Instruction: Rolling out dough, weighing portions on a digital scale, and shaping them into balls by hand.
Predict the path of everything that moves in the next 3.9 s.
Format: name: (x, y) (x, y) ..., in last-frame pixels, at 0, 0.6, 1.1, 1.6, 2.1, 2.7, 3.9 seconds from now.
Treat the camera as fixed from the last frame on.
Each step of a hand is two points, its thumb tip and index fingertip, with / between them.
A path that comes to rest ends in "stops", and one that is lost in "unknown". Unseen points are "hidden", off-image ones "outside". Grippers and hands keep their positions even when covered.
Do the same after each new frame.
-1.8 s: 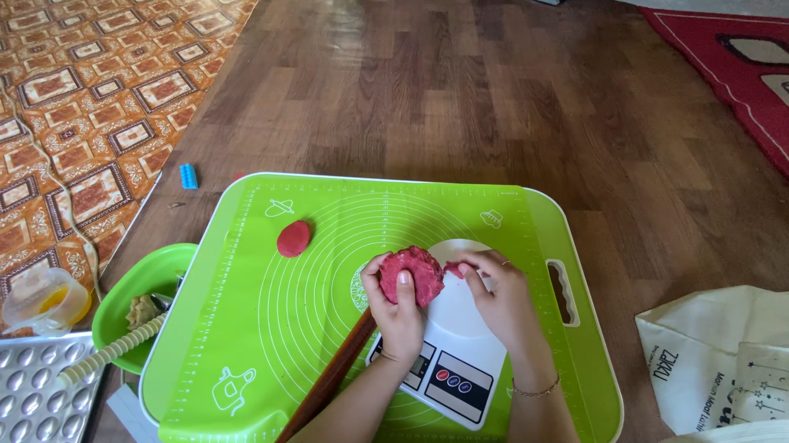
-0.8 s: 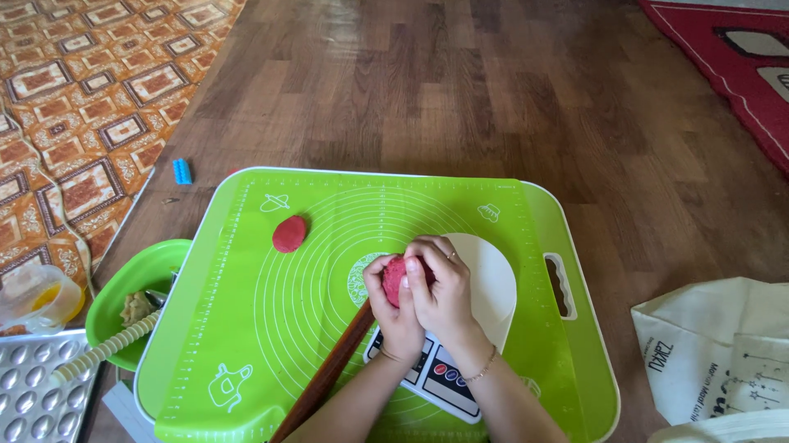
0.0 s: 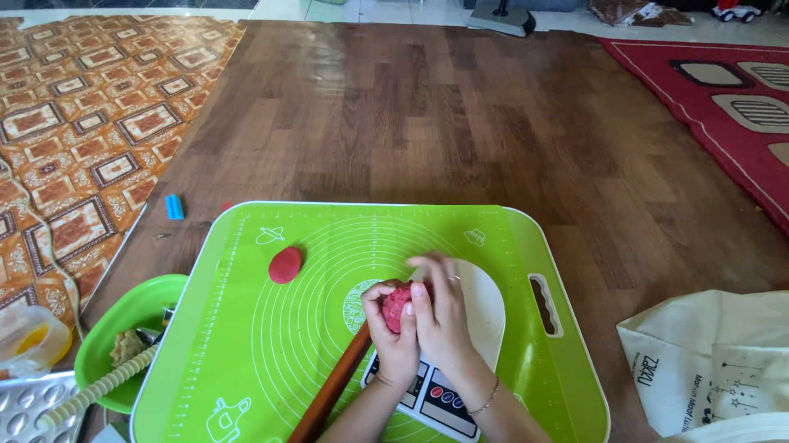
large red dough lump: (399, 308) (394, 302) (389, 302) (382, 310) (383, 303) (389, 302) (403, 301)
left hand: (409, 303)/(394, 291) (399, 297)/(387, 289) (394, 296)/(384, 290) (384, 303)/(376, 297) (385, 292)/(389, 285) (366, 296)/(375, 285) (380, 290)/(387, 282)
right hand: (419, 283)/(413, 268) (420, 268)/(406, 281) (412, 274)/(406, 280) (390, 269)/(384, 290) (396, 264)/(399, 289) (412, 267)/(410, 282) (455, 301)/(446, 270)

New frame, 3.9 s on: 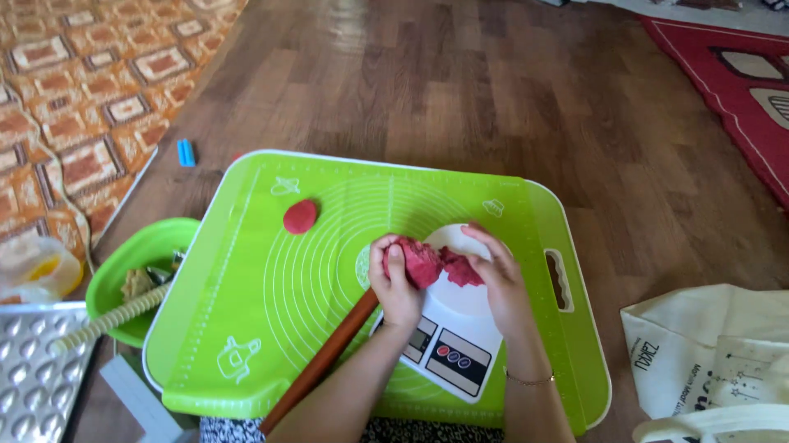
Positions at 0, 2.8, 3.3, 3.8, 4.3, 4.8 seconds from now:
large red dough lump: (417, 262) (423, 273) (425, 271) (419, 268) (415, 278) (417, 281)
small red dough portion: (462, 268) (477, 276) stops
left hand: (395, 249)/(403, 242) (399, 254)/(405, 248) (402, 251)/(408, 247) (391, 251)/(402, 246) (384, 266)/(396, 256) (401, 263)/(408, 256)

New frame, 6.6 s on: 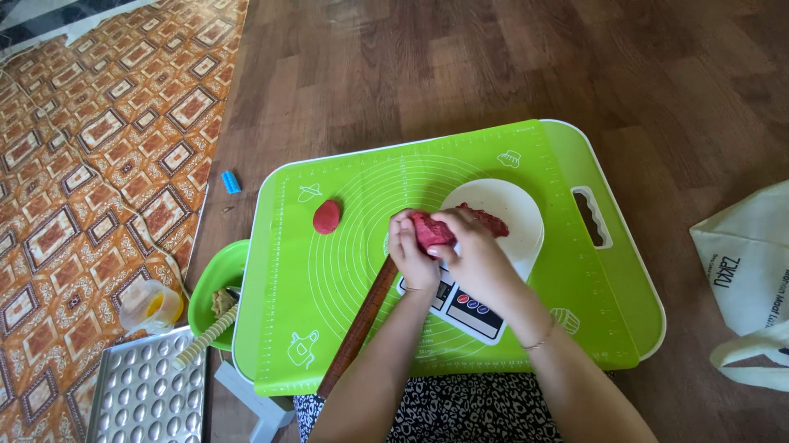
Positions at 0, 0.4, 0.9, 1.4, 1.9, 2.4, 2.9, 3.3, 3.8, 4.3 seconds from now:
large red dough lump: (430, 230) (424, 230) (416, 227) (404, 223) (400, 222) (400, 220) (407, 237) (415, 237) (418, 237) (409, 246)
left hand: (406, 220)/(422, 213) (400, 219)/(416, 215) (391, 226)/(399, 206) (386, 224)/(393, 207) (385, 227)/(395, 214) (388, 227)/(401, 219) (379, 231)/(397, 224) (383, 227)/(397, 222) (384, 227)/(398, 223) (380, 232)/(371, 220)
right hand: (433, 245)/(431, 215) (423, 246)/(430, 221) (402, 234)/(409, 210) (386, 225)/(388, 222) (383, 218)/(390, 224) (383, 210)/(397, 221) (434, 196)/(428, 210) (490, 214)/(502, 202) (470, 207)/(473, 204) (381, 220)/(383, 227)

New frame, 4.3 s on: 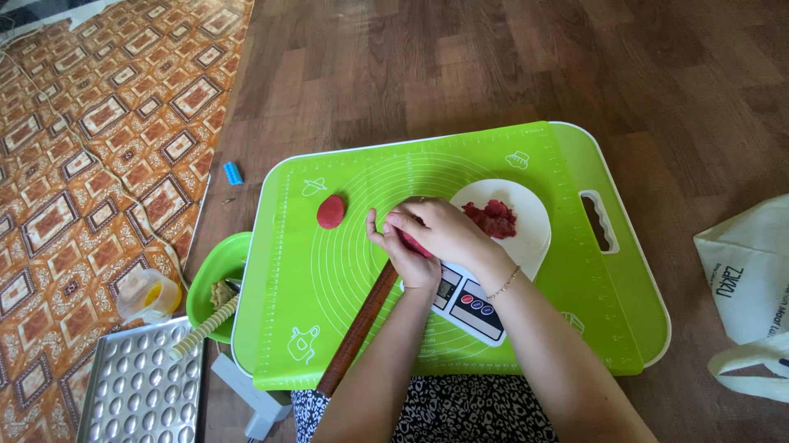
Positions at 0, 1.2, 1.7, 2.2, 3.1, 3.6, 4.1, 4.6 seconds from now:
large red dough lump: (413, 241) (414, 227) (412, 223) (324, 243) (236, 317) stops
small red dough portion: (492, 219) (492, 219) (492, 219) (472, 222) (511, 256) (356, 298) (356, 273) (390, 280)
white digital kitchen scale: (485, 262) (485, 262) (485, 262) (485, 262) (485, 262) (485, 262) (497, 259) (525, 258)
left hand: (384, 227)/(375, 214) (391, 219)/(392, 205) (394, 219)/(391, 206) (280, 232)/(301, 215) (280, 288)/(283, 273) (358, 276)/(366, 258) (373, 259)/(383, 272) (416, 269)/(395, 227)
right hand: (388, 214)/(388, 221) (390, 217)/(399, 224) (385, 219)/(387, 216) (458, 236)/(459, 207) (526, 206)/(522, 243) (377, 319)/(358, 267) (400, 305)/(412, 293) (435, 295)/(430, 280)

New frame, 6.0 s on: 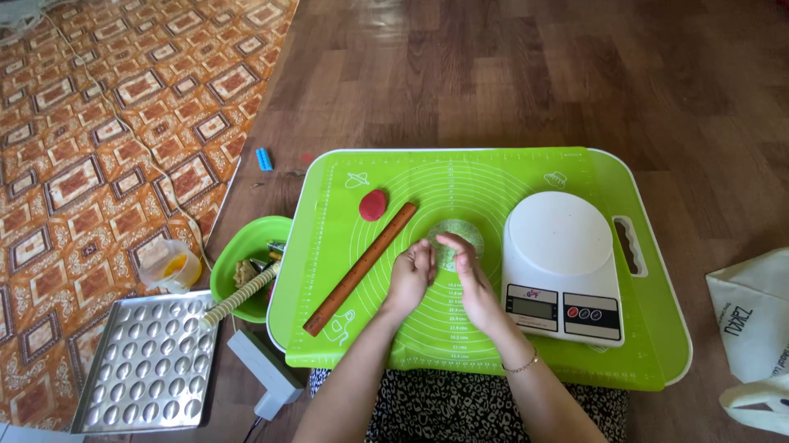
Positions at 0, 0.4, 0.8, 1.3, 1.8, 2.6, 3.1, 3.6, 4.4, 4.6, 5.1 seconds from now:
large red dough lump: (273, 295) (273, 295) (273, 295) (273, 295) (273, 295) (273, 295) (273, 295) (273, 295) (273, 295) (273, 295) (281, 270)
small red dough portion: hidden (418, 251) (430, 257) hidden hidden (427, 254) (431, 256) (426, 259) (454, 256) (458, 256) (471, 255)
brown wooden rolling pin: (360, 268) (360, 268) (360, 268) (369, 262) (370, 261) (189, 413) (191, 406) (182, 412) stops
cream ribbed rolling pin: (242, 294) (242, 294) (242, 294) (242, 294) (242, 294) (242, 294) (242, 294) (249, 292) (227, 292) (222, 299) (208, 318)
left hand: (424, 244)/(435, 269) (428, 263)/(424, 236) (445, 272)/(430, 264) (369, 274)/(356, 252) (367, 284)/(356, 263) (196, 415)/(195, 424) (196, 403)/(182, 416) (228, 303)/(231, 317) (216, 272)/(226, 271) (246, 265)/(245, 265) (277, 272)/(275, 255)
right hand: (463, 251)/(437, 236) (482, 244)/(465, 233) (442, 268)/(431, 248) (404, 246)/(408, 239) (415, 245)/(439, 232) (423, 209)/(425, 224) (431, 264)/(430, 246) (427, 261)/(425, 250) (446, 255)/(452, 242) (451, 255)/(454, 241) (463, 252)/(464, 241)

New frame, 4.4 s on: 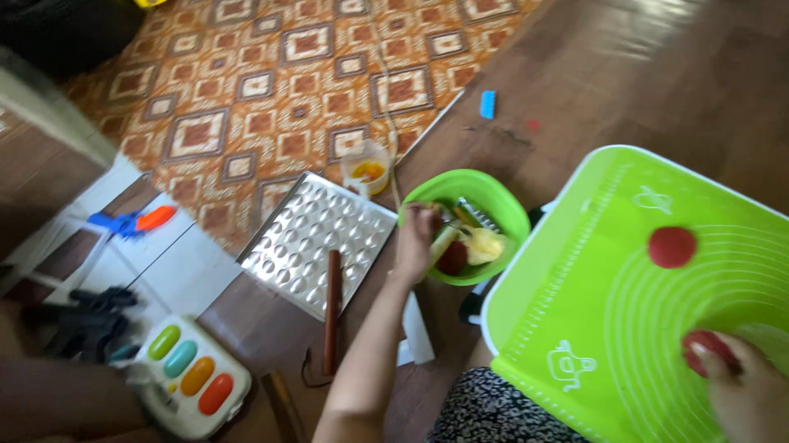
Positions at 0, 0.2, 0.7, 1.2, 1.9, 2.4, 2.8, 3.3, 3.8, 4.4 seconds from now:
large red dough lump: (452, 257) (452, 257) (473, 237) (466, 212) hidden hidden (456, 256) (456, 256) (456, 256) hidden
cream ribbed rolling pin: (440, 242) (434, 247) (416, 260) stops
left hand: (426, 209)/(430, 212) (451, 216)/(448, 215) (468, 237)/(477, 220) (466, 212)/(464, 211) (455, 209)/(454, 208) (446, 216)/(449, 211) (435, 213)/(432, 213) (441, 213)/(438, 213) (438, 204)/(436, 206) (436, 223)/(436, 213)

